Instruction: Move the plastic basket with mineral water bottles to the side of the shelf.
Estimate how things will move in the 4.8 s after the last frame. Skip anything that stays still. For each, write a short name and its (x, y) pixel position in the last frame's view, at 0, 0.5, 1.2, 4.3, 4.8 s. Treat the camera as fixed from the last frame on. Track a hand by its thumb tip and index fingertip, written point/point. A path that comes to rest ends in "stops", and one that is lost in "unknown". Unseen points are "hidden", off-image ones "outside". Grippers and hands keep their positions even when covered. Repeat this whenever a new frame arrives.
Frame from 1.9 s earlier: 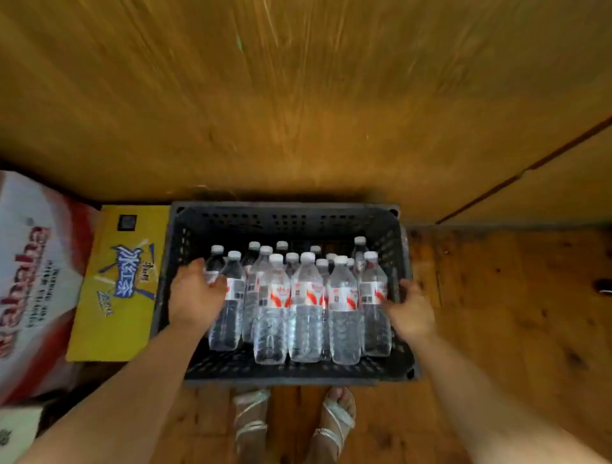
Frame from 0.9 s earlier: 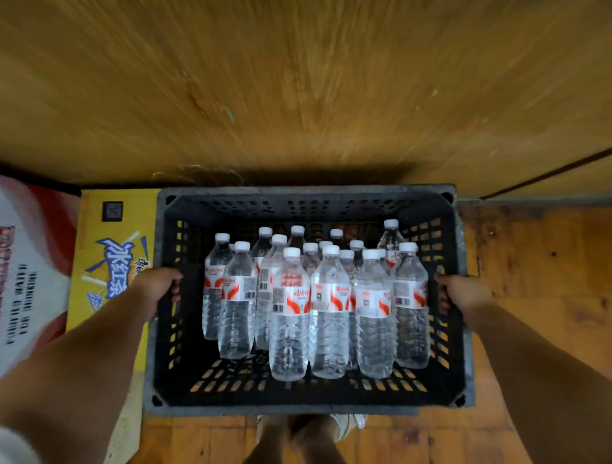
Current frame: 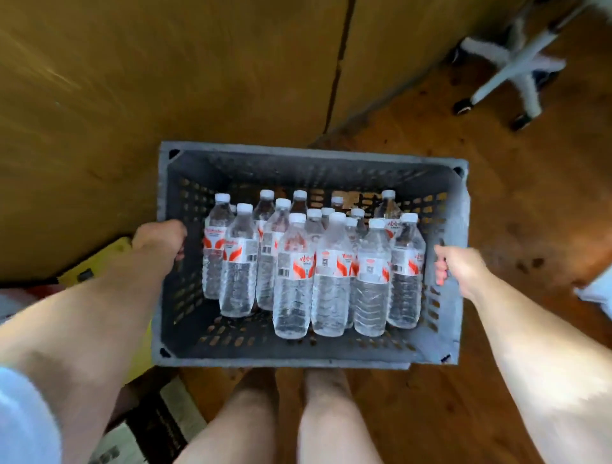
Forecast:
dark plastic basket: (311, 258) (435, 355) outside outside outside
red-label water bottle: (294, 277) (407, 358) outside outside outside
red-label water bottle: (239, 261) (363, 289) outside outside outside
red-label water bottle: (274, 254) (403, 315) outside outside outside
red-label water bottle: (332, 276) (437, 385) outside outside outside
red-label water bottle: (313, 255) (441, 352) outside outside outside
left hand: (180, 233)/(179, 240) (360, 220)/(347, 224) outside outside outside
right hand: (435, 250)/(441, 259) outside outside outside outside

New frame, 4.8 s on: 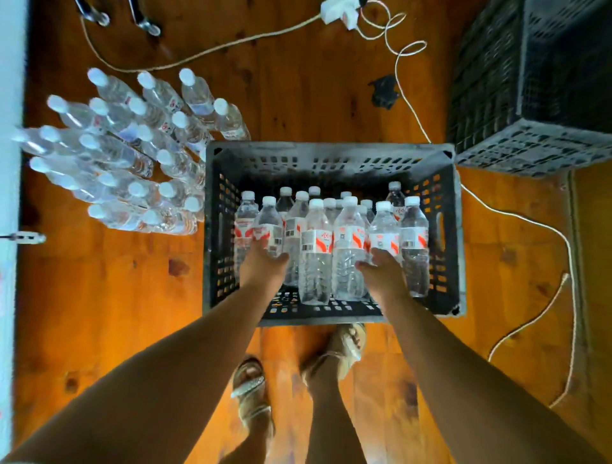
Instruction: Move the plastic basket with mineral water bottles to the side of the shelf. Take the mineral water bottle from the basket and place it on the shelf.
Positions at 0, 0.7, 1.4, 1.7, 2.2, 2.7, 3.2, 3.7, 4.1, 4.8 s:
red-label water bottle: (316, 254) (313, 255) (200, 269) hidden hidden hidden hidden outside outside outside
left hand: (284, 252)/(267, 234) (323, 262)/(310, 258) (218, 303)/(229, 259) unknown
right hand: (357, 261)/(370, 248) (328, 277)/(328, 257) (173, 337)/(227, 252) outside unknown

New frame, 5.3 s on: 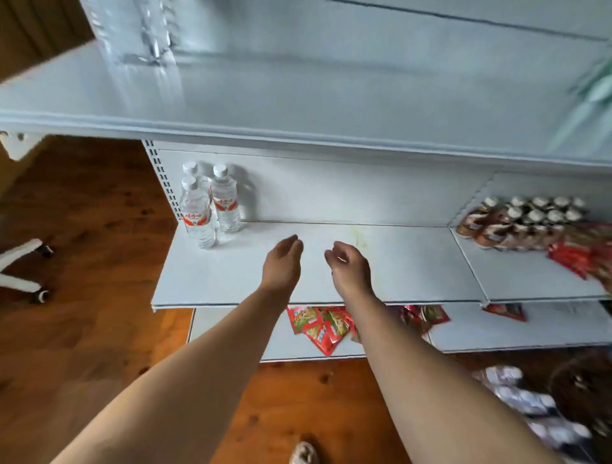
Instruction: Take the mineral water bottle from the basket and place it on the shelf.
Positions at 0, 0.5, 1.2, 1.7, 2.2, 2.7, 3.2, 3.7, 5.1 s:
red-label water bottle: hidden hidden outside outside outside outside (469, 438) (254, 259) (228, 214)
left hand: (299, 242)/(297, 237) outside outside outside outside outside outside/(451, 447) (253, 296)/(241, 254) (229, 244)/(216, 235)
right hand: (326, 251)/(332, 243) outside outside outside outside outside outside/(472, 432) (253, 291)/(263, 254) (233, 234)/(246, 213)

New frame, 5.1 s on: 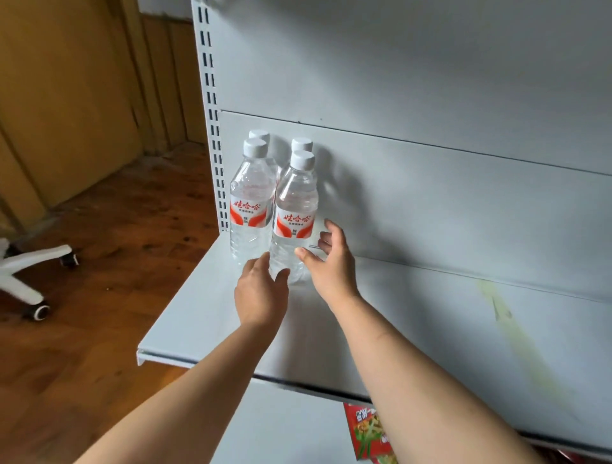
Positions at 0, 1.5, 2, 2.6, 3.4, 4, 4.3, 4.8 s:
red-label water bottle: hidden hidden hidden hidden hidden hidden (490, 238) (363, 230)

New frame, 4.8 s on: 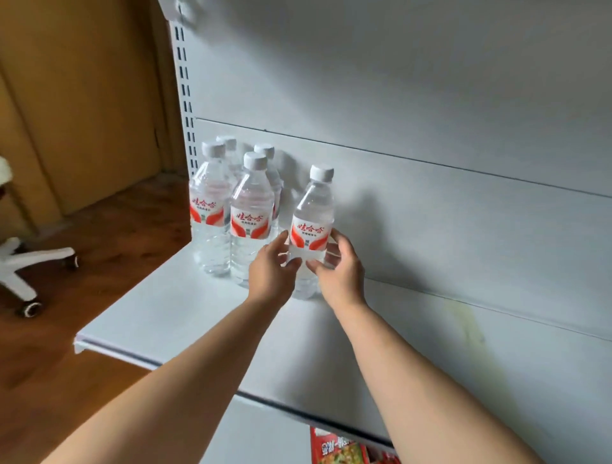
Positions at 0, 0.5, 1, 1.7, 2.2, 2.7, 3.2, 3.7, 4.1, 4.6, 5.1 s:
red-label water bottle: (311, 232) (296, 213) (294, 210) (298, 198) stops
left hand: (298, 258)/(288, 229) (286, 244)/(275, 232) (281, 237)/(277, 237) outside unknown
right hand: (306, 263)/(326, 231) (294, 242)/(310, 212) (289, 238)/(305, 218) outside unknown

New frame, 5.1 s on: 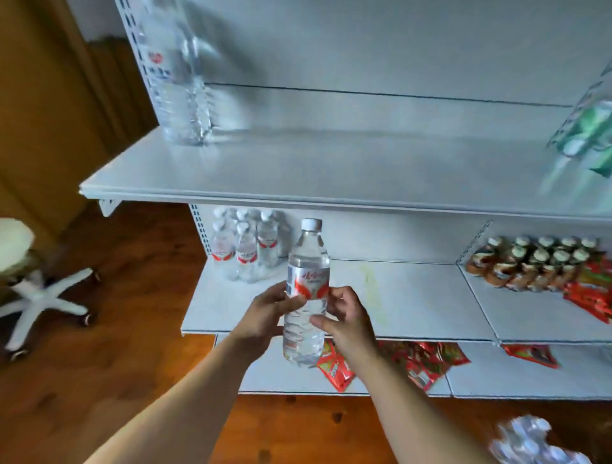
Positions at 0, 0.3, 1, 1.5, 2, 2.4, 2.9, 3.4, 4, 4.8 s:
red-label water bottle: (307, 293) (283, 275) (269, 256) stops
left hand: (307, 302)/(312, 293) (283, 281)/(283, 270) (264, 266)/(261, 257) (257, 270)/(255, 260) (310, 283)/(311, 275) outside outside outside outside outside
right hand: (310, 324)/(322, 301) (289, 299)/(290, 271) (272, 274)/(277, 255) (269, 270)/(276, 251) (341, 302)/(354, 284) outside outside outside outside outside

